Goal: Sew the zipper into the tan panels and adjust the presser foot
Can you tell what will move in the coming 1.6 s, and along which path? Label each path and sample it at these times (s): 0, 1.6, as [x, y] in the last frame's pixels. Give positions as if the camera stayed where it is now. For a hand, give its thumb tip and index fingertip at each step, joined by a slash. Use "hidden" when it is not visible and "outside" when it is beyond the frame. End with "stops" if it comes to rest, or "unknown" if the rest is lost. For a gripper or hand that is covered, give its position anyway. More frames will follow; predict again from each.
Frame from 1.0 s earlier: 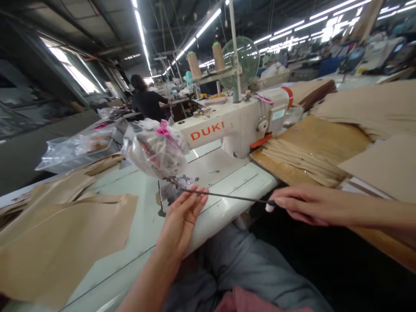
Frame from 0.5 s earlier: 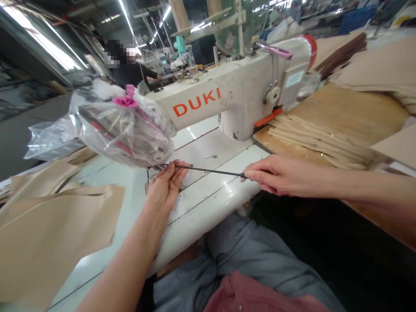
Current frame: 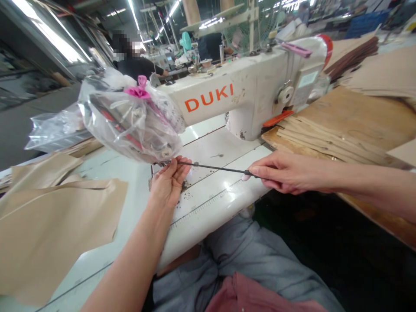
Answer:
left hand: [175, 161]/[180, 159] [170, 162]/[169, 167]
right hand: [246, 173]/[269, 187] [255, 170]/[249, 167]

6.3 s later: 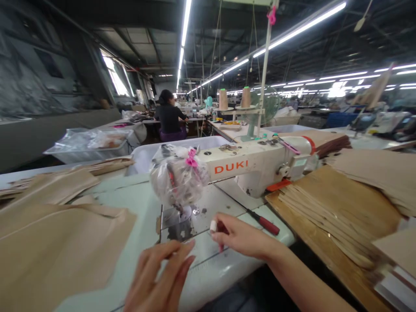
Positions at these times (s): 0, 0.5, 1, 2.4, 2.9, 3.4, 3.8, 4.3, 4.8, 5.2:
right hand: [216, 234]/[217, 232] [207, 258]/[211, 252] [199, 273]/[203, 268] [204, 271]/[203, 266] [201, 271]/[201, 266] [199, 224]/[200, 218] [215, 226]/[214, 231] [217, 229]/[215, 233] stops

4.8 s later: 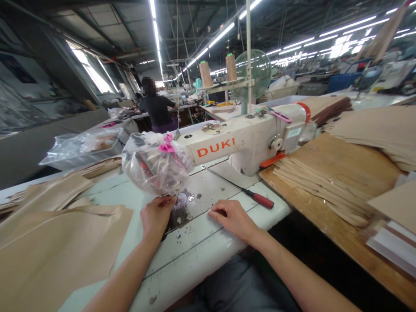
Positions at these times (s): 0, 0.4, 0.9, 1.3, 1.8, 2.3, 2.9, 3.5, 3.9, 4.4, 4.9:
left hand: [175, 197]/[173, 199] [173, 196]/[171, 197] [173, 194]/[169, 200] [173, 194]/[169, 198] [173, 195]/[170, 197] [172, 195]/[170, 196] [172, 196]/[165, 196] [170, 196]/[162, 199] [170, 196]/[158, 199] [168, 196]/[161, 195] [169, 196]/[159, 199]
right hand: [209, 213]/[208, 217] [210, 213]/[209, 217] [210, 213]/[209, 217] [209, 213]/[209, 218] [210, 213]/[209, 218] [210, 214]/[209, 219] [210, 215]/[209, 218] [209, 219]/[213, 225] [208, 220]/[217, 226] unknown

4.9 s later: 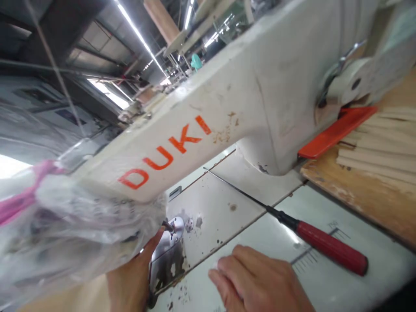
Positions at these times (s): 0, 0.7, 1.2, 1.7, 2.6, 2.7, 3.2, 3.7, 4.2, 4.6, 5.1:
long screwdriver with red handle: [276, 214] [276, 214] [276, 214] [265, 208] [248, 246] [251, 244] [255, 239] [254, 238] [253, 235] [253, 237] [254, 243]
left hand: [159, 228]/[152, 231] [159, 232]/[158, 241] [158, 231]/[159, 238] [156, 232]/[162, 228] [159, 229]/[163, 225] stops
right hand: [219, 271]/[224, 286] [215, 267]/[220, 281] [212, 271]/[218, 285] [290, 230]/[294, 205] [294, 311]/[289, 276] outside/[297, 279] [310, 293]/[313, 289] [304, 285]/[306, 282] [305, 285]/[308, 277] [300, 281]/[304, 282] [299, 304]/[290, 279]

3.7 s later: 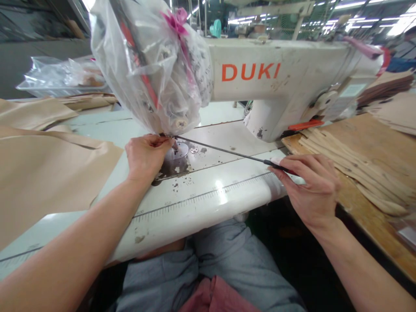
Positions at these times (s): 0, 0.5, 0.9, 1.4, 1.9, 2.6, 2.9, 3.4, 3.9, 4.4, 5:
long screwdriver with red handle: [250, 158] [250, 157] [249, 158] [247, 162] [254, 166] [245, 162] [246, 162] [246, 162] [245, 159] [240, 160] [243, 161]
right hand: [275, 167]/[278, 165] [276, 167]/[278, 164] [273, 168]/[276, 165] [269, 175]/[268, 168] [285, 182]/[287, 175] [272, 180]/[266, 167] [274, 178]/[269, 166] [273, 178]/[270, 166] [267, 173]/[266, 165] [265, 174]/[262, 165] [272, 177]/[264, 165]

